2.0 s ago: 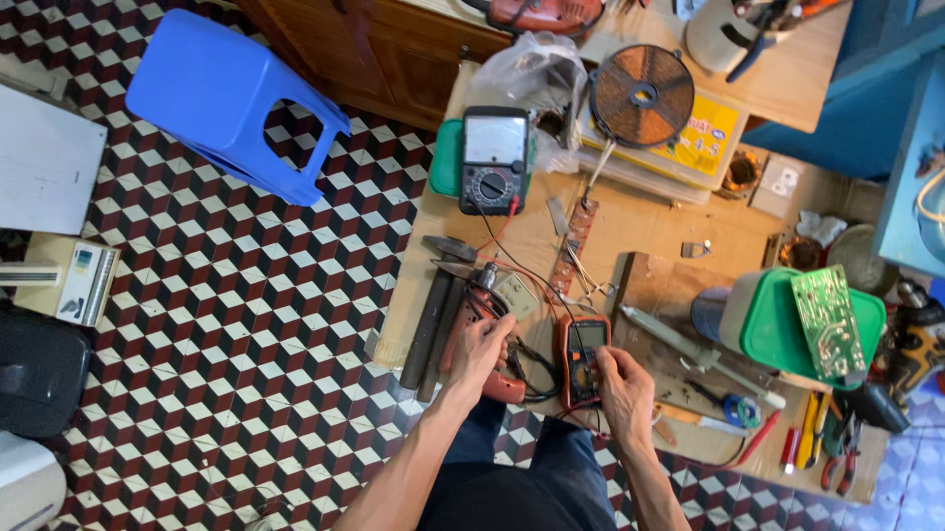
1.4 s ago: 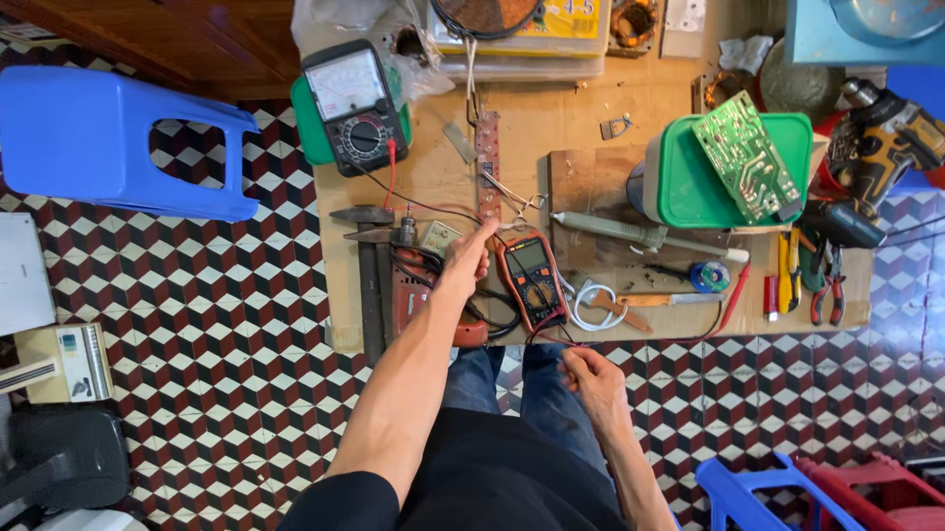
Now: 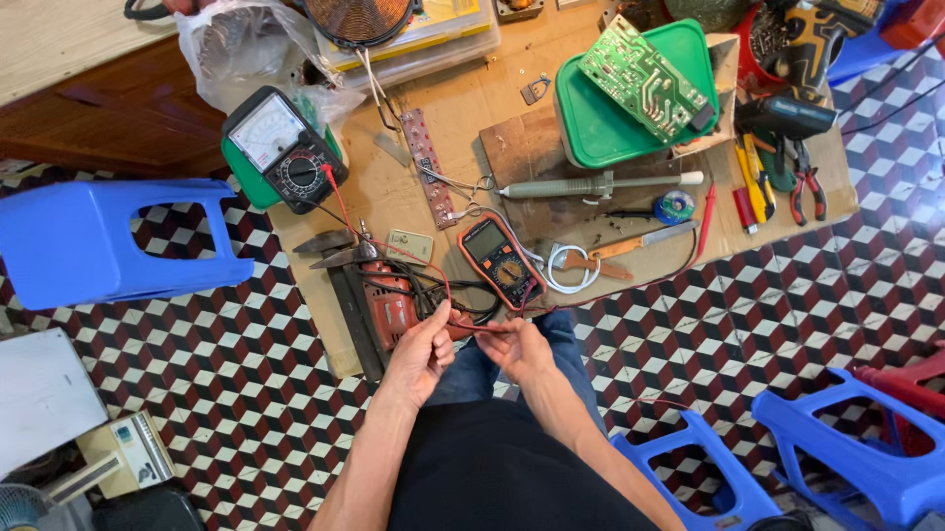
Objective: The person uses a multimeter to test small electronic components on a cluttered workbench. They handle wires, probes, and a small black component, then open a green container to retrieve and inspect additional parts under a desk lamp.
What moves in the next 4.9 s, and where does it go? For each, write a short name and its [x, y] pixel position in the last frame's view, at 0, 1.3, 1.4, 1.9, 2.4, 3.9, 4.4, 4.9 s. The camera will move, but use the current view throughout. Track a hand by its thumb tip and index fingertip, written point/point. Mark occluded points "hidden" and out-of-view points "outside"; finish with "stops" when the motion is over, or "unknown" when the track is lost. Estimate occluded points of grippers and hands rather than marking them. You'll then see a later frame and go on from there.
red test probe with lead: [706, 220] [709, 246] [707, 246] [701, 242] [680, 256] [506, 260] [516, 271] [502, 256]
black test probe with lead: [629, 215] [629, 215] [629, 215] [629, 215] [629, 215] [590, 210] [593, 220] [598, 215]
orange digital multimeter: [499, 261] [499, 261] [499, 261] [499, 261] [499, 261] [522, 252] [527, 258] [540, 255]
knife with orange handle: [641, 240] [641, 240] [641, 240] [641, 240] [641, 240] [637, 213] [636, 262] [654, 175]
left hand: [444, 302]/[454, 315] [402, 303]/[419, 330] [396, 296]/[413, 323] [395, 291]/[407, 322] [371, 270]/[389, 298] [528, 283]/[539, 303] [542, 290]/[558, 310] [536, 272]/[558, 301]
right hand: [507, 323]/[504, 321] [529, 320]/[533, 315] [532, 321]/[533, 311] [529, 325]/[533, 318] [503, 327]/[508, 323] [648, 228]/[648, 207] [593, 264]/[589, 263] [630, 222]/[638, 200]

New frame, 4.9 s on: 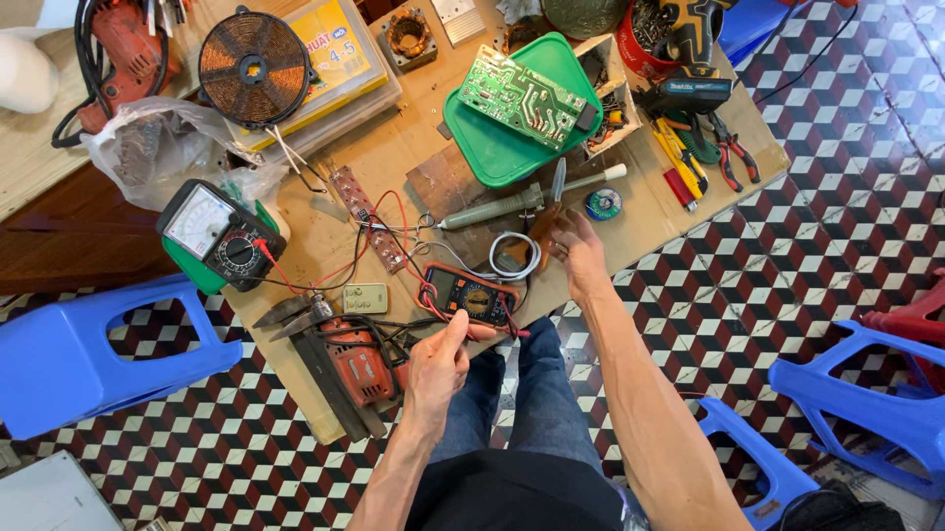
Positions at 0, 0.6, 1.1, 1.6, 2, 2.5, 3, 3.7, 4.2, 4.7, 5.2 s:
red test probe with lead: [434, 305] [469, 321] [462, 316] [496, 324] [479, 284] [490, 313] [384, 330] [607, 279] [570, 195] [480, 165] [567, 157]
black test probe with lead: [514, 245] [525, 269] [533, 286] [545, 289] [523, 268] [481, 300] [566, 263] [715, 200] [545, 68] [417, 155] [494, 160]
knife with orange handle: [557, 195] [578, 229] [578, 229] [578, 229] [578, 229] [578, 229] [578, 229] [578, 229] hidden hidden hidden
left hand: [458, 317]/[491, 338] [434, 275]/[477, 291] [416, 283]/[466, 301] [434, 266]/[485, 283] [416, 259]/[468, 276] [343, 285]/[401, 315] [324, 290]/[409, 297] [312, 312]/[353, 316] [596, 216]/[563, 265] [540, 226]/[520, 237] [411, 256]/[408, 244]
right hand: [563, 236]/[567, 213] [527, 286]/[527, 274] [548, 265]/[558, 247] [565, 287]/[581, 263] [503, 302]/[507, 286] [519, 311]/[516, 285] [438, 368]/[380, 379] [689, 160]/[667, 156] [515, 16]/[470, 61] [486, 183]/[469, 200] [553, 178]/[533, 179]

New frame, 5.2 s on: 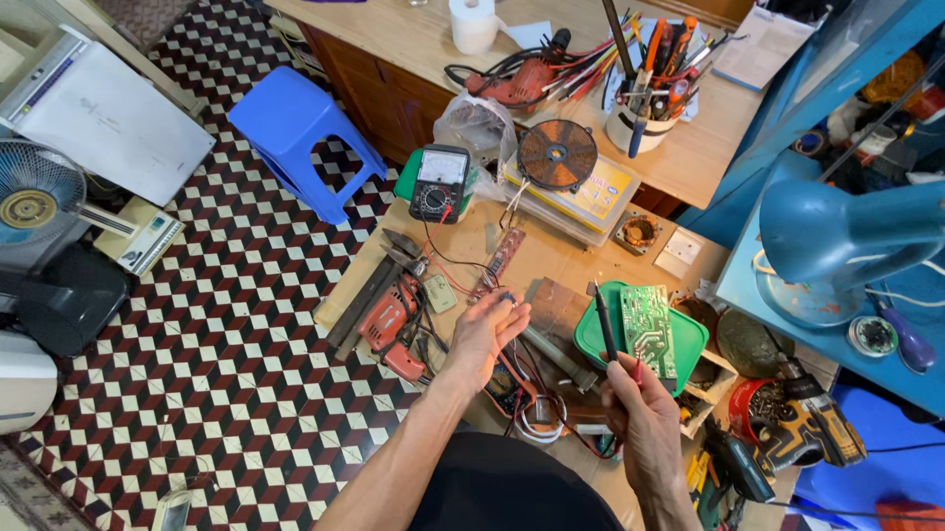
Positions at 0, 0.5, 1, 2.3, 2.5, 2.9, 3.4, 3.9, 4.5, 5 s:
red test probe with lead: [638, 373] [618, 379] [613, 364] [597, 367] [595, 365] [585, 359] [580, 355] [582, 356] [600, 281] hidden
black test probe with lead: [605, 324] [585, 332] [584, 318] [568, 329] [569, 327] [562, 322] [558, 320] [557, 325] [475, 310] [451, 334]
small black electronic component: [506, 298] [557, 277] [564, 264] [556, 270] [545, 268] [547, 271] [549, 274] [552, 276] [532, 214] [540, 216]
left hand: [504, 302]/[509, 296] [555, 283]/[561, 267] [557, 274]/[559, 270] [554, 282]/[555, 286] [546, 280]/[547, 279] [545, 283]/[549, 280] [546, 284]/[548, 280] [552, 288]/[548, 280] [464, 277]/[470, 278] [450, 302]/[468, 310]
right hand: [619, 372]/[608, 358] [601, 370]/[587, 361] [591, 354]/[582, 348] [580, 358]/[571, 355] [579, 358]/[568, 356] [570, 352]/[560, 354] [564, 348]/[555, 354] [568, 349]/[564, 344] [579, 282]/[575, 280] [541, 237]/[546, 220]

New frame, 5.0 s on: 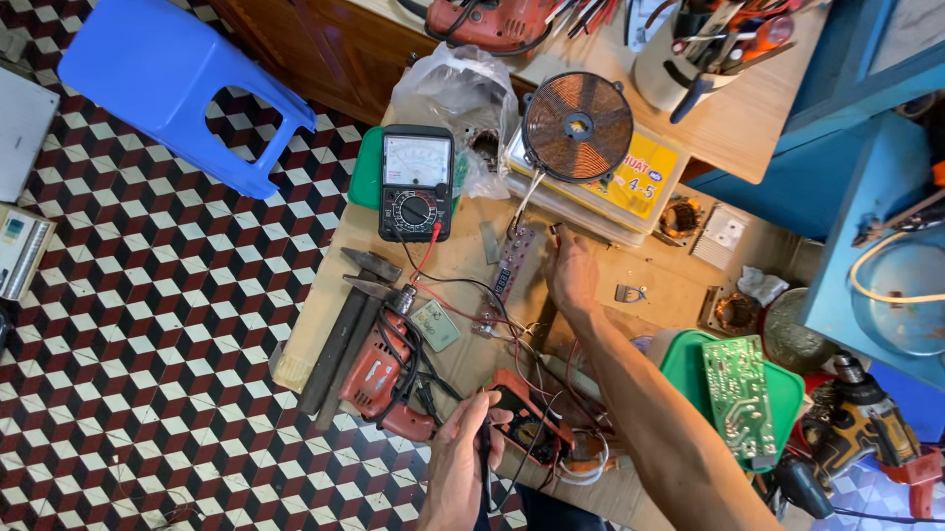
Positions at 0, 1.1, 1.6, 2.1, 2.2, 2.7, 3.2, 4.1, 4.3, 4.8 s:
red test probe with lead: hidden [725, 418] [739, 444] [718, 444] [715, 441] [651, 464] [631, 445] stops
black test probe with lead: [484, 442] [598, 422] [621, 433] [605, 422] [602, 418] [593, 413] [595, 420] [593, 419] [593, 415] [585, 409]
small black electronic component: [555, 229] [673, 401] [700, 425] [684, 428] [677, 426] [655, 417] [642, 409] [637, 405] [640, 408] [630, 386]
left hand: [476, 399]/[496, 396] [629, 421]/[627, 398] [656, 426]/[657, 411] [641, 414]/[644, 405] [641, 409]/[637, 401] [625, 404]/[614, 391] [623, 408]/[613, 396] [622, 412]/[611, 399] [618, 404]/[607, 392] [605, 388]/[605, 381]
right hand: [556, 253]/[559, 229] [675, 396]/[676, 400] [694, 421]/[695, 419] [678, 429]/[680, 416] [688, 432]/[687, 405] [657, 431]/[649, 388] [637, 420]/[626, 385] stops

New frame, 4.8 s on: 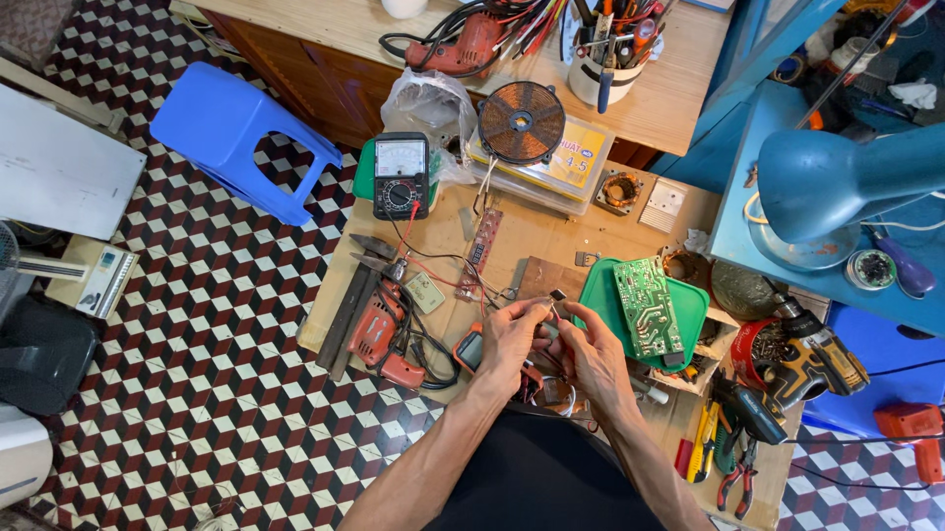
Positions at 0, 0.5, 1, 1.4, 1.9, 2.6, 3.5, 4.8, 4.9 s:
red test probe with lead: [567, 348] [566, 351] [563, 347] [564, 346] [565, 345] [564, 345] [591, 311] [573, 348] [572, 349]
right hand: [564, 323]/[562, 306] [565, 322]/[562, 307] [565, 324]/[562, 307] [566, 325]/[564, 307] [565, 325]/[563, 309] [565, 323]/[562, 307] [571, 305]/[579, 309] [570, 319]/[580, 291] [564, 318]/[575, 291]

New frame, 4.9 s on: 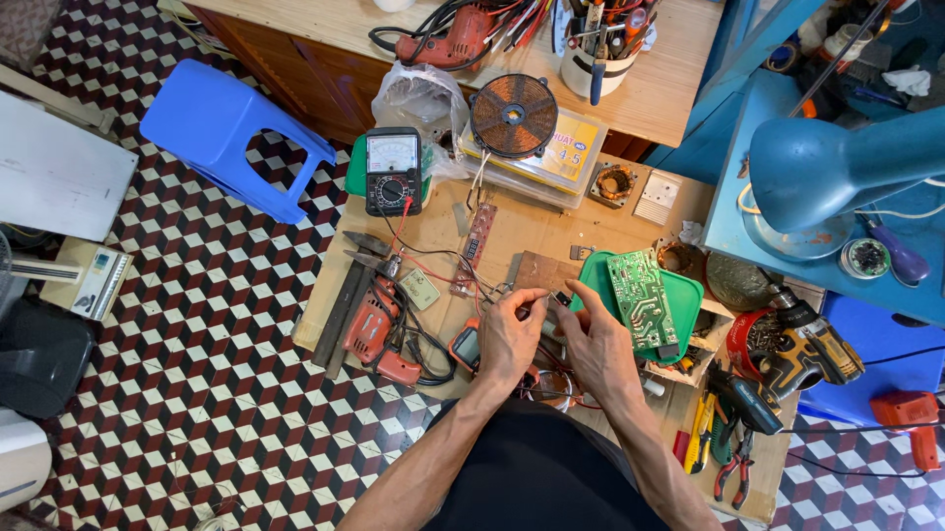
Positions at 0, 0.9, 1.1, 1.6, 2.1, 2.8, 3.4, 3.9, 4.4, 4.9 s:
red test probe with lead: [569, 342] [567, 337] [564, 335] [564, 336] [564, 336] [513, 357] [433, 332] [366, 321] [375, 328] [382, 286]
black test probe with lead: [523, 313] [530, 313] [527, 314] [527, 314] [527, 316] [509, 368] [404, 337] [351, 322] [360, 322] [376, 294]
left hand: [543, 299]/[542, 295] [548, 301]/[546, 295] [548, 303]/[546, 297] [547, 304]/[547, 297] [548, 306]/[547, 299] [527, 299]/[530, 295] [400, 300]/[413, 305] [346, 283]/[361, 296] [365, 284]/[375, 295] [369, 242]/[377, 248]
right hand: [560, 312]/[571, 284] [564, 309]/[565, 292] [565, 310]/[566, 293] [567, 310]/[568, 292] [568, 311]/[567, 293] [564, 318]/[561, 315] [441, 277]/[447, 275] [411, 192]/[424, 186] stops

